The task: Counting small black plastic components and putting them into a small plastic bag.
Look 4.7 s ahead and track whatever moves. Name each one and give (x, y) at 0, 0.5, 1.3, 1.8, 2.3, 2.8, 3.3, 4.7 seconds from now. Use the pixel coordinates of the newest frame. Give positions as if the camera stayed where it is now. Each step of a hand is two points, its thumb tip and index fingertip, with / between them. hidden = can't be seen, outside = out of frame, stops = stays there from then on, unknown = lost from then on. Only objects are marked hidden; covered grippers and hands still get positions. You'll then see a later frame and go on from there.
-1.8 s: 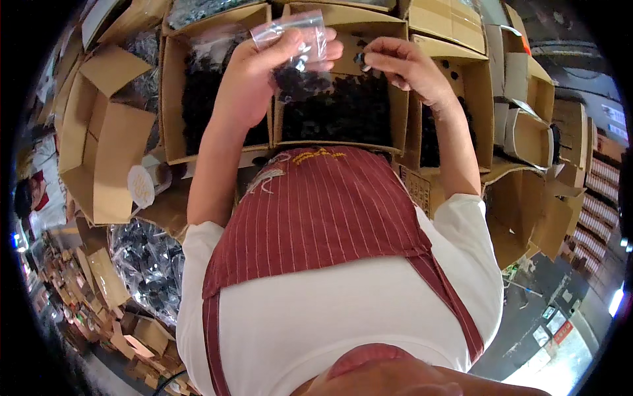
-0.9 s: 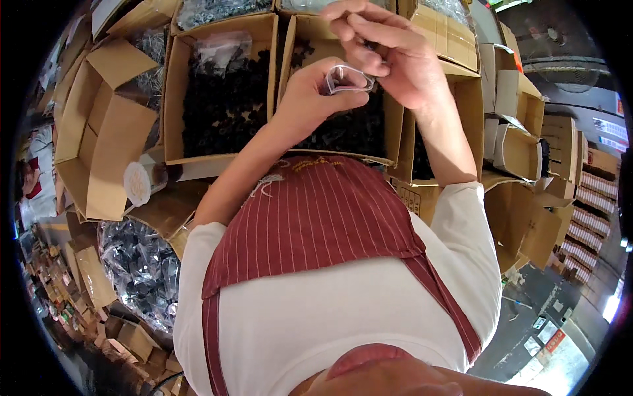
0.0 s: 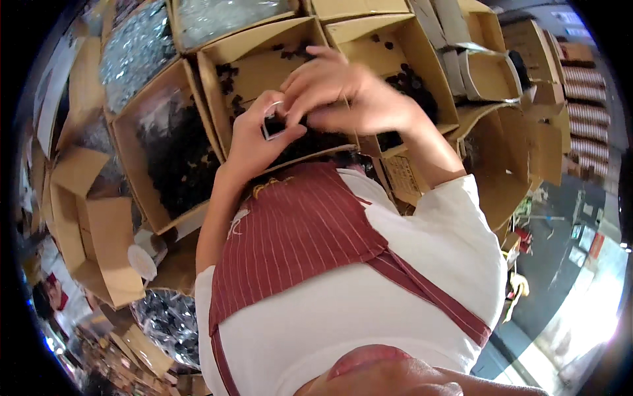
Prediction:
small clear zip bag: (276, 121) (273, 111) (295, 109) (291, 104) (295, 108) (275, 105) (275, 103) (290, 138)
handful of round black plastic caps: hidden hidden (313, 90) (303, 96) (290, 83) hidden hidden hidden
left hand: (303, 127)/(290, 103) (297, 114)/(291, 104) (313, 113)/(304, 88) (312, 110)/(302, 88) (318, 114)/(310, 94) (300, 107)/(293, 93) (297, 103)/(293, 87) (290, 120)/(292, 117)
right hand: (318, 110)/(298, 108) (366, 106)/(360, 92) (326, 100)/(294, 87) (304, 102)/(262, 84) (293, 51)/(257, 70) (382, 18)/(381, 18) (367, 45)/(373, 43) (310, 135)/(315, 123)

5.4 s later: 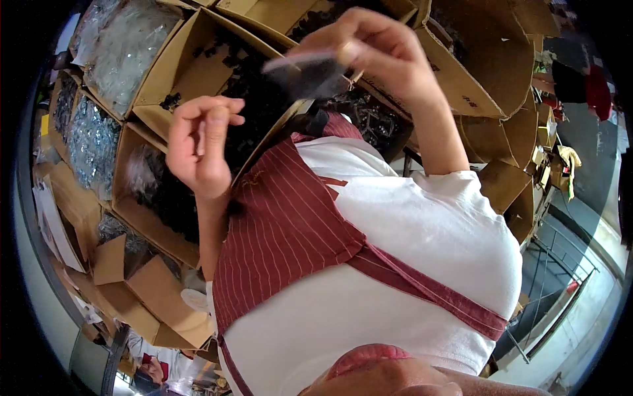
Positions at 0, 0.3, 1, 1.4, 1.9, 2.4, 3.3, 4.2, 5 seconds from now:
small clear zip bag: (307, 75) (384, 109) hidden hidden hidden hidden hidden hidden hidden
small clear zip bag: hidden hidden hidden hidden hidden (132, 183) (166, 159) (204, 151) (199, 153)
left hand: (216, 109)/(219, 99) (147, 155)/(148, 145) (153, 167)/(142, 170) (139, 187)/(136, 189) (114, 208)/(121, 200) (120, 191)/(122, 171) (182, 135)/(171, 153) (220, 140)/(202, 139) (210, 137)/(197, 137)
right hand: (344, 53)/(340, 51) (380, 74)/(375, 73) (233, 55)/(224, 53) (216, 76)/(207, 65) (215, 73)/(200, 51) (189, 112)/(172, 82) (187, 117)/(151, 147) (223, 117)/(192, 113) (210, 89)/(221, 93)

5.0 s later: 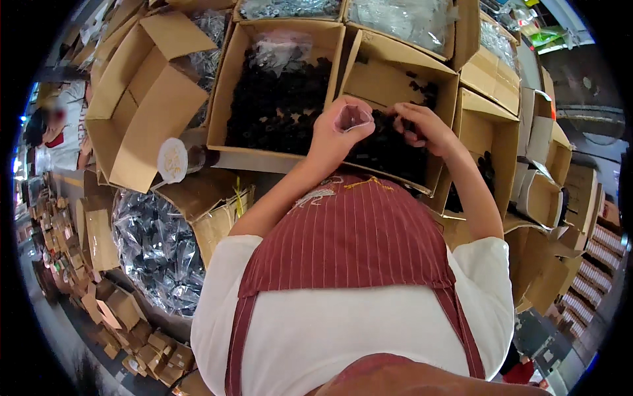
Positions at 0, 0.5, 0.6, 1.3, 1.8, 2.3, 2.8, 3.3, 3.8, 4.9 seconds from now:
small clear zip bag: (352, 119) (361, 112) (362, 114) (363, 117) (368, 118) (370, 121) (369, 122) (374, 127) (378, 128) (371, 118)
handful of small black plastic parts: (405, 125) (425, 121) (426, 122) (419, 122) (408, 116) (396, 110) (402, 114) (401, 120) hidden hidden
left hand: (372, 127)/(367, 113) (377, 118)/(375, 108) (378, 119)/(377, 109) (377, 122)/(376, 111) (378, 126)/(379, 116) (383, 130)/(379, 116) (381, 131)/(380, 113) (388, 138)/(387, 118) (390, 137)/(388, 118) (382, 125)/(380, 113)
right hand: (399, 107)/(391, 113) (442, 101)/(409, 95) (444, 107)/(411, 97) (434, 115)/(404, 93) (412, 89)/(411, 89) (391, 117)/(385, 103) (403, 124)/(384, 97) (395, 114)/(371, 81) (378, 103)/(365, 71) (400, 84)/(402, 71)

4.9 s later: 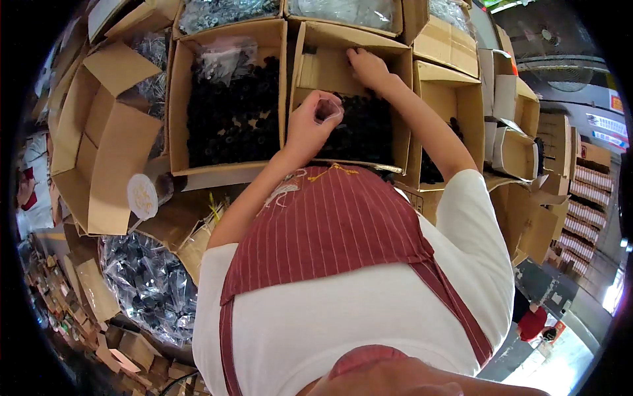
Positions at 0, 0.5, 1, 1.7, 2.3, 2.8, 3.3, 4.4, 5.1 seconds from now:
small clear zip bag: (328, 110) (326, 112) (325, 113) (328, 115) (319, 115) stops
handful of round black plastic caps: hidden hidden hidden hidden (439, 122) (445, 130) (446, 121) hidden (384, 92)
right hand: (353, 68)/(352, 54) (329, 76)/(322, 63) (326, 74)/(328, 67) (431, 118)/(447, 107) (433, 123)/(434, 118) (463, 123)/(446, 110) (460, 127)/(449, 98) (415, 93)/(422, 95) (406, 81)/(374, 64)

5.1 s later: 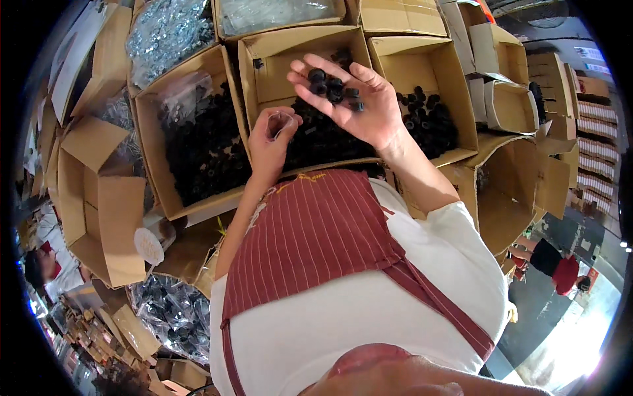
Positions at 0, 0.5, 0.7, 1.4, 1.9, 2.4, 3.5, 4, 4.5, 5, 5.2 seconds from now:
small clear zip bag: (279, 125) (281, 125) (283, 125) (293, 124) (294, 138) (303, 128) (430, 203) hidden hidden hidden hidden
small clear zip bag: hidden hidden hidden hidden hidden hidden hidden hidden (223, 121) (253, 121) (248, 134)
left hand: (294, 121)/(291, 113) (295, 122)/(292, 112) (300, 125)/(294, 113) (312, 128)/(294, 104) (315, 140)/(307, 116) (282, 116)/(286, 109) (192, 81)/(180, 77) (157, 102)/(153, 101) (200, 132)/(212, 112) (242, 130)/(236, 130) (258, 127)/(238, 135)
right hand: (353, 69)/(313, 62) (348, 85)/(305, 64) (339, 74)/(306, 63) (273, 105)/(264, 109) (317, 119)/(302, 120) (320, 109)/(320, 103) (453, 217)/(452, 206) (425, 158)/(411, 140) (254, 132)/(239, 116) (284, 111)/(268, 96) (292, 110)/(255, 112)

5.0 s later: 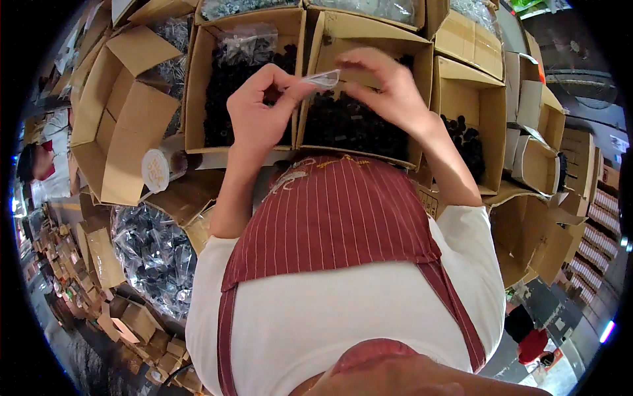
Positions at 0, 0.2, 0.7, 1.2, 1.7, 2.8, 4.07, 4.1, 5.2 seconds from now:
small clear zip bag: (319, 81) (313, 89) (308, 73) (346, 64) (334, 56) (359, 77) (344, 78) (345, 79) (336, 62)
few small black plastic parts: hidden hidden hidden hidden (386, 70) (365, 73) hidden hidden hidden
left hand: (306, 85)/(300, 83) (321, 89)/(301, 89) (323, 82)/(309, 59) (364, 73)/(362, 51) (351, 63)/(347, 43) (371, 94)/(373, 66) (355, 70)/(367, 60) (359, 76)/(369, 64) (355, 70)/(353, 56)
right hand: (350, 85)/(341, 66) (364, 84)/(337, 68) (357, 68)/(338, 60) (352, 135)/(340, 115) (399, 64)/(378, 62) (385, 74)/(362, 56) (401, 47)/(382, 39) (403, 42)/(384, 35) (365, 94)/(367, 84)

